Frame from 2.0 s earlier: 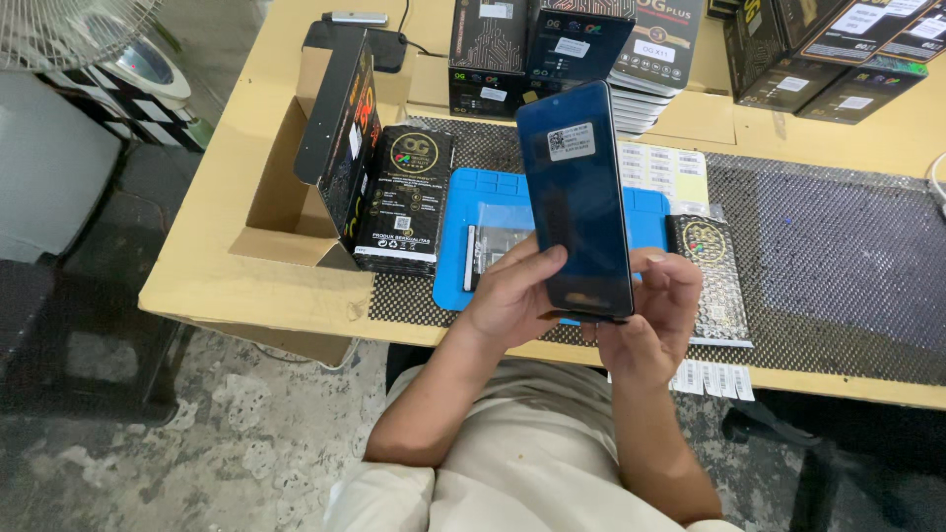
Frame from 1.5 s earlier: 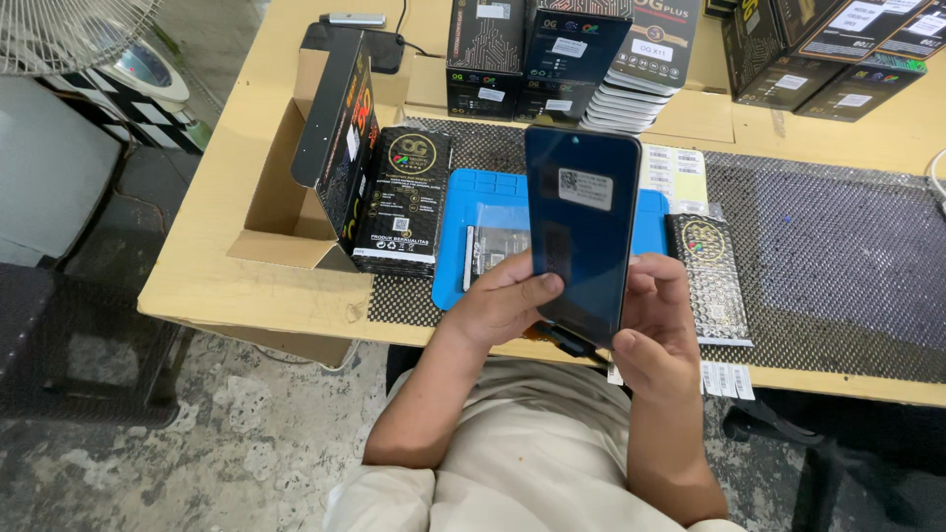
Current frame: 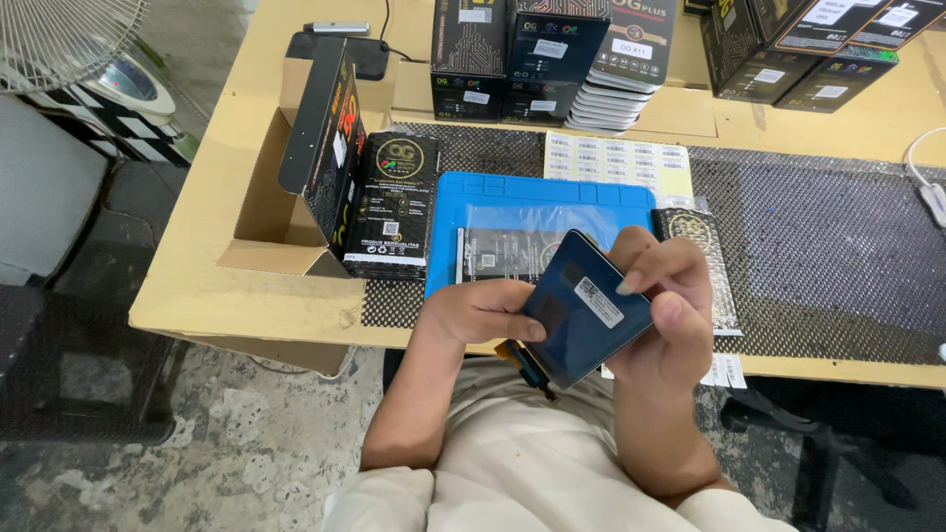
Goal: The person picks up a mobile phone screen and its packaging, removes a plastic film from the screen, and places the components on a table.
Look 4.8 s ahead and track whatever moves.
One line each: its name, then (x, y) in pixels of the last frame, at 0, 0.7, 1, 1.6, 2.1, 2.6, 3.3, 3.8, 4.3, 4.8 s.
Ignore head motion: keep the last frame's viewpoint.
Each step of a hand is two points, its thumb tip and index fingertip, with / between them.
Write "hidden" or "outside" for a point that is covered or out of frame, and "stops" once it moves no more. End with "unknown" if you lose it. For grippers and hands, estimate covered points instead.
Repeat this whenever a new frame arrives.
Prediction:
phone screen assembly: (582, 309) (585, 294) (595, 259) (595, 221) (609, 212) (603, 217) (616, 258) (601, 295) (555, 335) (537, 345)
left hand: (545, 330)/(570, 342) (537, 319)/(562, 326) (550, 296)/(582, 291) (550, 301)/(573, 224) (606, 327)/(594, 232) (595, 323)/(612, 288) (597, 385)/(619, 385) (582, 379)/(598, 320) (550, 357)/(544, 291) (524, 359)/(523, 330)
right hand: (656, 306)/(642, 291) (662, 292)/(656, 266) (615, 277)/(687, 211) (592, 261)/(595, 229) (614, 253)/(599, 234) (609, 263)/(595, 197) (596, 311)/(588, 205) (589, 347)/(573, 232) (555, 363)/(538, 275) (541, 366)/(533, 279)

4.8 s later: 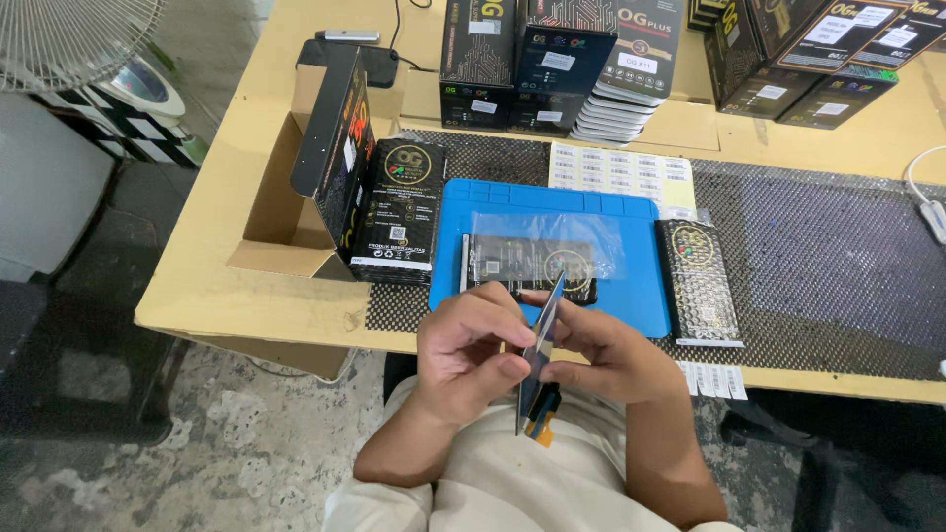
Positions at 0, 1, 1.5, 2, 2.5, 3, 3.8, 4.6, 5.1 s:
phone screen assembly: (540, 352) (584, 280) (653, 220) (644, 223) (595, 197) (587, 238) (581, 247) (571, 251) (576, 262)
clear printed protective film: hidden hidden hidden hidden (595, 197) (587, 238) (581, 248) (564, 298) (568, 320)
left hand: (527, 365)/(527, 336) (550, 313)/(543, 306) (596, 302)/(606, 287) (576, 282)/(598, 276) (548, 268)/(548, 243) (536, 292)/(536, 275) (525, 300)/(528, 285) (492, 275)/(481, 248) (503, 283)/(488, 254)
right hand: (543, 374)/(537, 286) (589, 327)/(607, 230) (660, 249)/(699, 189) (651, 258)/(686, 194) (670, 226)/(713, 173) (684, 223)/(684, 211) (633, 255)/(639, 250) (634, 330)/(637, 327) (653, 333)/(653, 328)

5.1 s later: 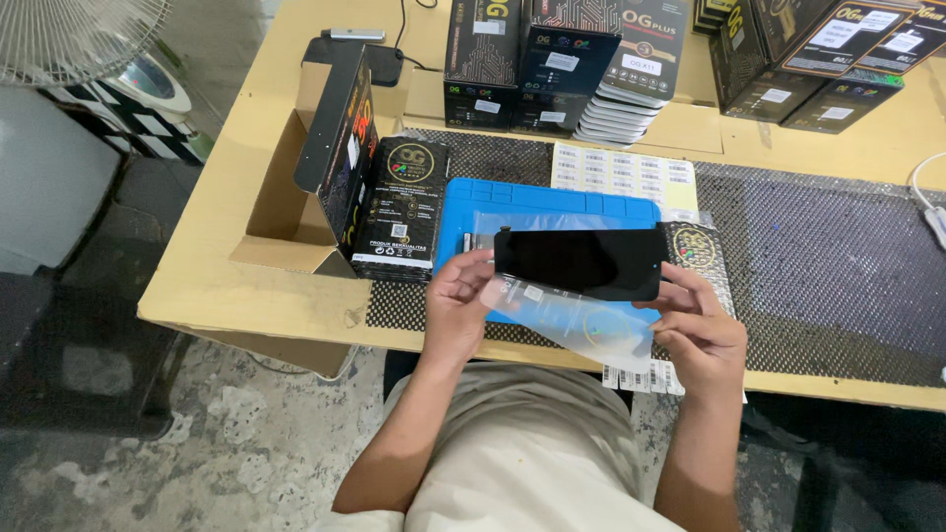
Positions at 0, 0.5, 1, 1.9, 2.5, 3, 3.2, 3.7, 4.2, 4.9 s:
phone screen assembly: (578, 263) (570, 281) (575, 291) (578, 292) (570, 288) (572, 287) (573, 286) (570, 284) (567, 276) (563, 300)
clear printed protective film: (569, 321) (570, 350) (573, 371) (572, 372) (570, 370) (568, 364) (565, 363) (559, 356) (575, 320) (563, 300)
left hand: (505, 283)/(491, 254) (489, 304)/(477, 267) (477, 321)/(467, 277) (479, 317)/(468, 279) (482, 320)/(467, 276) (478, 311)/(463, 273) (479, 307)/(464, 270) (477, 302)/(463, 264) (479, 300)/(471, 260) (477, 300)/(488, 263)
right hand: (655, 336)/(654, 330) (660, 348)/(655, 342) (664, 370)/(659, 365) (669, 378)/(664, 373) (664, 370)/(657, 366) (666, 377)/(662, 371) (662, 379)/(659, 371) (658, 375)/(657, 368) (670, 343)/(662, 338) (653, 332)/(660, 325)

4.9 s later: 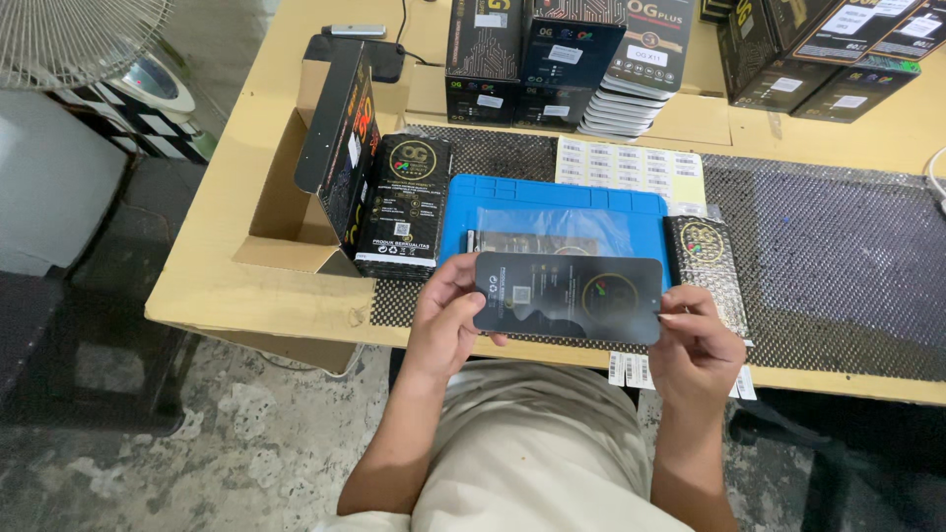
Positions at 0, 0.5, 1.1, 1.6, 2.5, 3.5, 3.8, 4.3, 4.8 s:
phone screen assembly: (568, 297) (564, 304) (577, 307) (607, 270) (601, 268) (591, 281) (581, 278) (591, 300) (586, 304)
clear printed protective film: (568, 297) (564, 304) (577, 301) (610, 254) (608, 236) (594, 251) (587, 254) (598, 262) (595, 298)
left hand: (481, 297)/(491, 260) (478, 287)/(489, 265) (487, 279)/(488, 264) (510, 231)/(510, 229) (502, 232)/(504, 227) (489, 237)/(495, 225) (489, 245)/(492, 240) (511, 265)/(510, 259) (518, 266)/(516, 265)
right hand: (660, 328)/(667, 321) (663, 338)/(664, 328) (677, 314)/(671, 314) (739, 251)/(734, 254) (745, 230)/(743, 227) (722, 242)/(726, 248) (716, 240)/(714, 249) (723, 241)/(723, 248) (717, 323)/(702, 329)

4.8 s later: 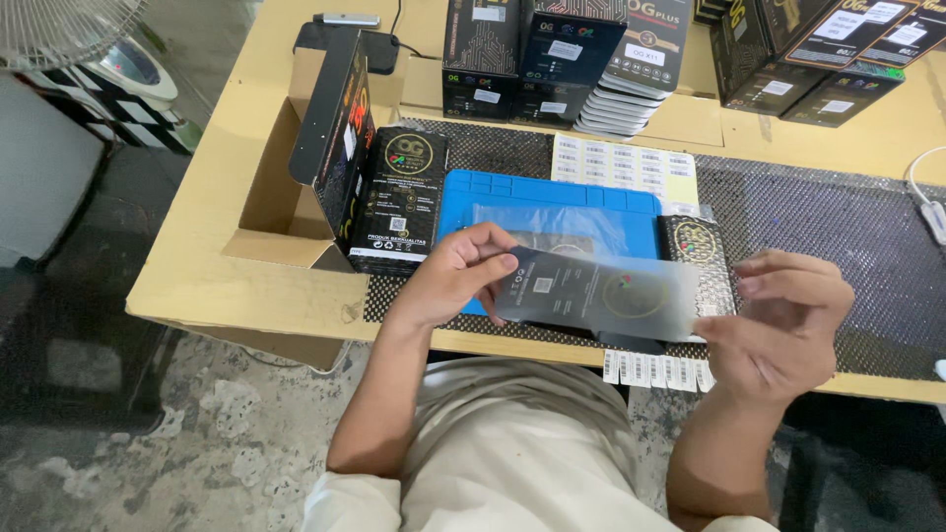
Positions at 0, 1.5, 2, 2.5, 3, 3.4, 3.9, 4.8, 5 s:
phone screen assembly: (584, 299) (584, 224) (565, 204) (545, 233) (555, 243) (562, 247) stops
clear printed protective film: (594, 293) (584, 224) (565, 204) (545, 233) (555, 243) (562, 247) stops
left hand: (516, 259)/(513, 259) (519, 273)/(515, 254) (507, 269)/(478, 227) (535, 301)/(522, 252) (536, 294)/(531, 261) (539, 297)/(536, 261) (545, 305)/(543, 271) (536, 300)/(540, 267) (535, 300)/(539, 268)
right hand: (715, 317)/(700, 323) (637, 277)/(651, 213) (584, 310)/(588, 253) (547, 295)/(549, 257) (559, 291)/(553, 270) (577, 287)/(556, 274) (570, 277)/(559, 264) (576, 269)/(550, 260) (572, 267)/(563, 249)

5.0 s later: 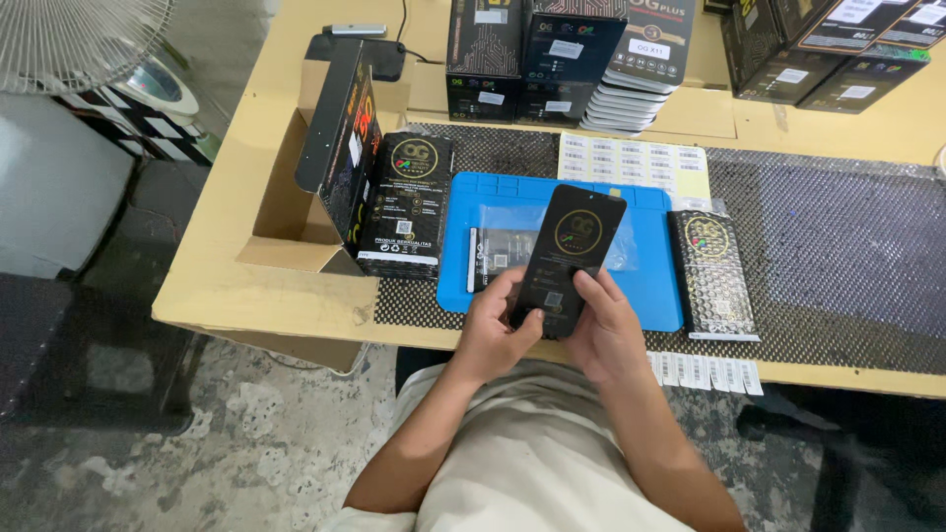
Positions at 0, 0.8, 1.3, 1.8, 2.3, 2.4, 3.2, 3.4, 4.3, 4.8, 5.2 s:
phone screen assembly: (568, 260) (566, 266) (577, 271) (542, 246) (550, 245) (545, 241) (502, 234) (504, 234) (500, 233) (500, 238) (522, 248)
clear printed protective film: (568, 260) (566, 266) (577, 271) (542, 246) (550, 245) hidden hidden hidden hidden hidden hidden
left hand: (539, 306)/(543, 274) (540, 316)/(541, 284) (547, 323)/(548, 288) (532, 305)/(525, 264) (530, 295)/(519, 242) (522, 296)/(528, 245) (510, 312)/(488, 235) (511, 303)/(493, 237) (514, 297)/(498, 236) (512, 298)/(487, 238) (510, 313)/(495, 247)
right hand: (577, 273)/(568, 254) (622, 259)/(579, 243) (625, 244)/(602, 225) (562, 301)/(550, 270) (540, 313)/(546, 271) (525, 318)/(541, 263) (521, 326)/(512, 293) (528, 323)/(512, 290) (544, 316)/(519, 286) (542, 311)/(523, 283) (583, 256)/(556, 226)

